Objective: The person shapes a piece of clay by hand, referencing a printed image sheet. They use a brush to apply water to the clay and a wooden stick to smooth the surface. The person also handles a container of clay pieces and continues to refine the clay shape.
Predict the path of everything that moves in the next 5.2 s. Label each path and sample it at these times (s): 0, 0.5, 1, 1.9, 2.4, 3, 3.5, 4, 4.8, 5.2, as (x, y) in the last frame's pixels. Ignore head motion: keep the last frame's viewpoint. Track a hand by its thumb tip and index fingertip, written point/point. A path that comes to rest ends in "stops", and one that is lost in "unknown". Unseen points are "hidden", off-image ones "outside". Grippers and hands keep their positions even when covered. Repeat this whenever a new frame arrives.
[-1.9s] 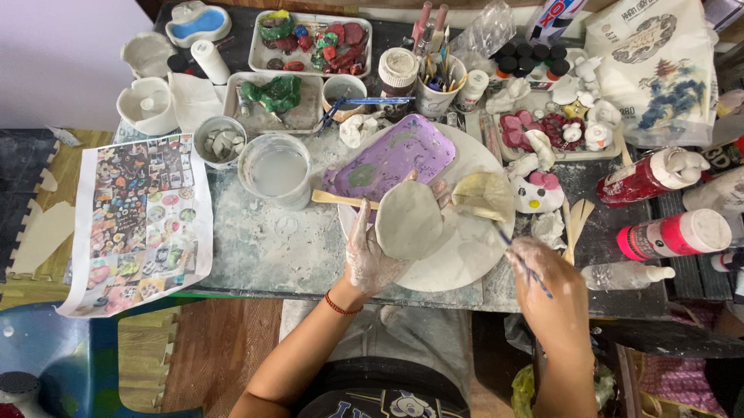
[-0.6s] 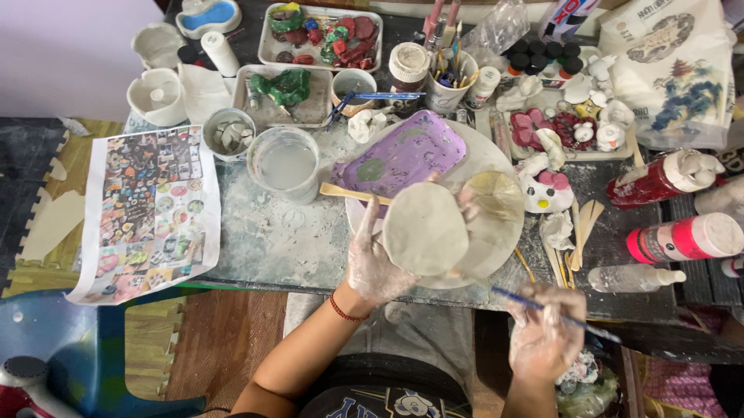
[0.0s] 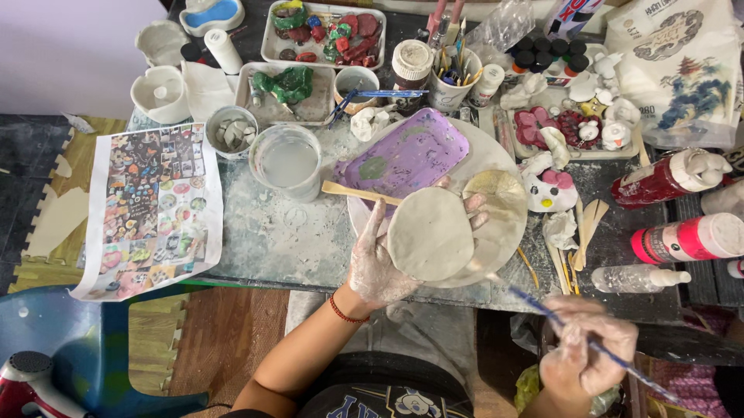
flat round clay disc: (430, 233) (435, 239) (434, 239) (435, 242) (436, 242) (430, 238) (461, 251) (478, 262) (470, 268) (438, 289)
blue-handled paintbrush: (581, 337) (526, 313) (583, 299) (612, 314) (519, 316) (497, 326) (496, 332) (535, 321) (544, 244) (516, 226)
left hand: (377, 204)/(435, 202) (384, 204)/(446, 206) (386, 204)/(447, 207) (388, 207)/(444, 211) (388, 206)/(447, 209) (383, 206)/(440, 202) (399, 297)/(436, 216) (415, 299)/(413, 184) (407, 245)/(453, 231) (396, 259)/(433, 254)
right hand: (576, 326)/(587, 314) (524, 315)/(519, 298) (582, 291)/(585, 284) (589, 297)/(594, 288) (517, 308)/(524, 299) (497, 335)/(500, 332) (487, 321)/(492, 304) (510, 306)/(512, 273) (533, 249)/(525, 233) (509, 243)/(523, 221)

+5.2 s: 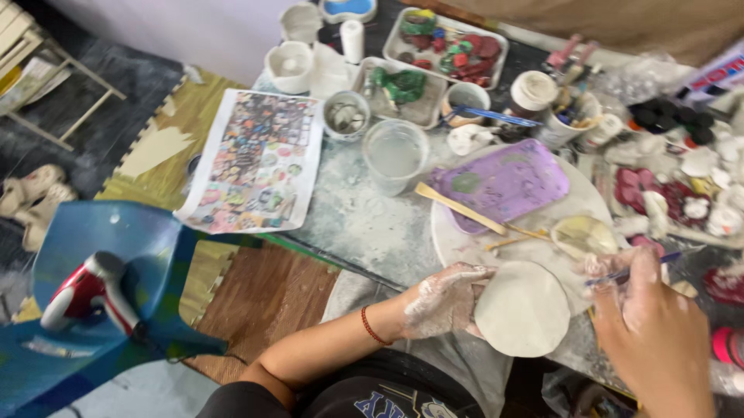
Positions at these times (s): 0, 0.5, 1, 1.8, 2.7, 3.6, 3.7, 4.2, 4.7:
flat round clay disc: (522, 308) (393, 267) (330, 229) (193, 219) (189, 197) (232, 148) stops
blue-handled paintbrush: (622, 272) (516, 273) stops
printed reference image sheet: (258, 160) (258, 160) (258, 160) (258, 160) (270, 70) (203, 61) (239, 103) (294, 133) (318, 121)
left hand: (480, 266)/(511, 273) (359, 242)/(391, 239) (292, 231)/(330, 209) (180, 243)/(231, 198) (176, 217)/(212, 182) (178, 143)/(197, 126) (153, 146)/(211, 127) (233, 188)/(222, 160) (247, 207)/(230, 178)
right hand: (601, 287)/(623, 270) (549, 302)/(537, 265) (384, 257)/(385, 226) (308, 239)/(319, 198) (309, 123)/(311, 106) (308, 141)/(304, 132) (302, 162)/(290, 154) (322, 245)/(311, 232) (375, 222)/(376, 202)

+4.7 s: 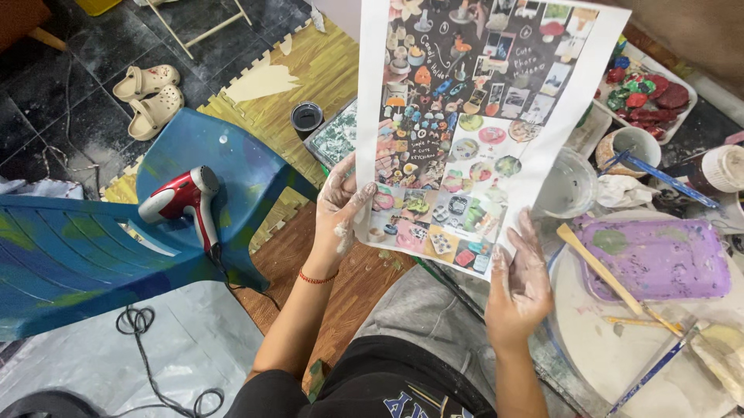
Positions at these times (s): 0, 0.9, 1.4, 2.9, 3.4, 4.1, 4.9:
printed reference image sheet: (468, 125) (528, 144) (538, 144) (618, 179) (616, 181) (652, 176) (614, 160)
left hand: (370, 189)/(361, 154) (404, 217)/(402, 188) (412, 220)/(411, 189) (442, 256)/(456, 198) (455, 261)/(473, 199) (471, 267)/(491, 210) (455, 253)/(466, 197)
right hand: (499, 253)/(510, 233) (555, 275)/(561, 262) (564, 275)/(572, 274) (606, 290)/(645, 275) (625, 295)/(658, 282) (638, 299)/(682, 283) (620, 293)/(656, 275)

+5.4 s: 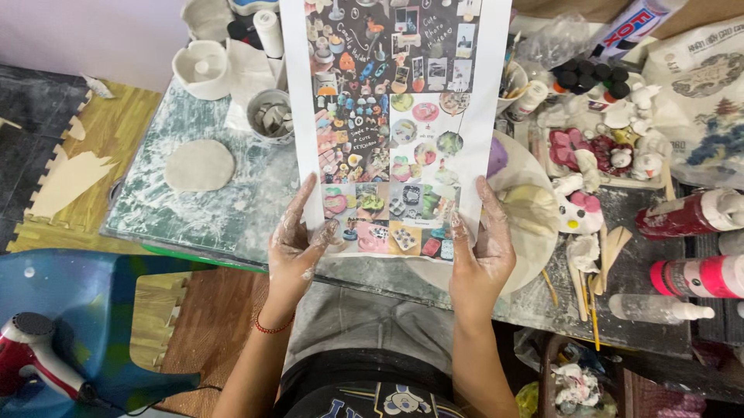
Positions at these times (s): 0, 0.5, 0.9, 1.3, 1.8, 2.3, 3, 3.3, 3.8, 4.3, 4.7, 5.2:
printed reference image sheet: (393, 110) (418, 112) (429, 117) (431, 112) (392, 117) (380, 117) (374, 116) (377, 114) (368, 108) stops
left hand: (333, 228)/(312, 179) (351, 230)/(343, 186) (359, 234)/(352, 188) (360, 232)/(346, 187) (331, 235)/(311, 191) (321, 239)/(302, 195) (312, 244)/(290, 199) (316, 247)/(292, 199) (313, 244)/(284, 196) (308, 248)/(279, 200) stops
right hand: (453, 219)/(480, 184) (472, 222)/(501, 185) (477, 224)/(510, 188) (479, 224)/(509, 191) (448, 223)/(473, 187) (432, 222)/(449, 184) (428, 222)/(447, 189) (431, 223)/(449, 192) (405, 237)/(439, 192) (395, 244)/(432, 182) stops

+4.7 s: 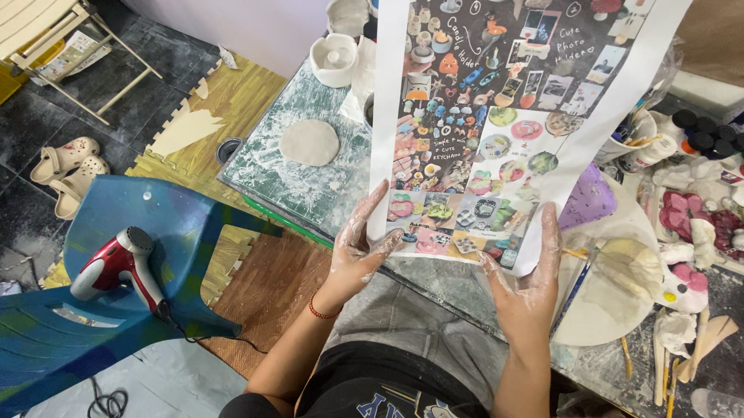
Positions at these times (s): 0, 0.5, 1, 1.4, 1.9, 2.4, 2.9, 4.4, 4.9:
printed reference image sheet: (494, 122) (492, 120) (493, 119) (488, 119) (483, 121) (469, 120) (443, 119) (352, 171) (348, 171)
left hand: (399, 241)/(385, 188) (398, 239)/(385, 188) (399, 240)/(385, 188) (397, 240)/(383, 189) (395, 239)/(378, 187) (388, 237)/(372, 187) (376, 232)/(359, 184) (319, 232)/(290, 190) (317, 223)/(289, 191)
right hand: (483, 257)/(546, 209) (483, 258)/(542, 207) (483, 255)/(543, 205) (482, 256)/(542, 206) (478, 257)/(537, 206) (471, 255)/(528, 205) (492, 250)/(538, 213) (490, 246)/(511, 236) (468, 248)/(484, 235)

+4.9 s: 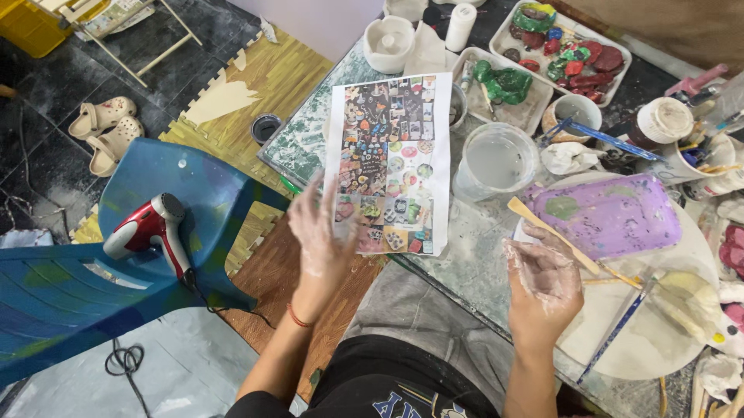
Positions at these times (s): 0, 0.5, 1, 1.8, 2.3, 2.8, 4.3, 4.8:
printed reference image sheet: (388, 164) (388, 164) (388, 164) (388, 164) (388, 164) (397, 154) (460, 207) (475, 207)
left hand: (353, 210)/(332, 176) (487, 280)/(506, 239) (491, 285)/(509, 246) (475, 288)/(494, 251) (452, 273)/(469, 243) (356, 190)/(326, 141) (355, 234)/(351, 211) (369, 240)/(369, 208)
right hand: (512, 255)/(532, 243) (538, 262)/(563, 267) (537, 261)/(570, 266) (565, 257)/(570, 231) (464, 251)/(476, 252) (454, 243)/(465, 251) (501, 258)/(508, 267) (518, 263)/(523, 272)

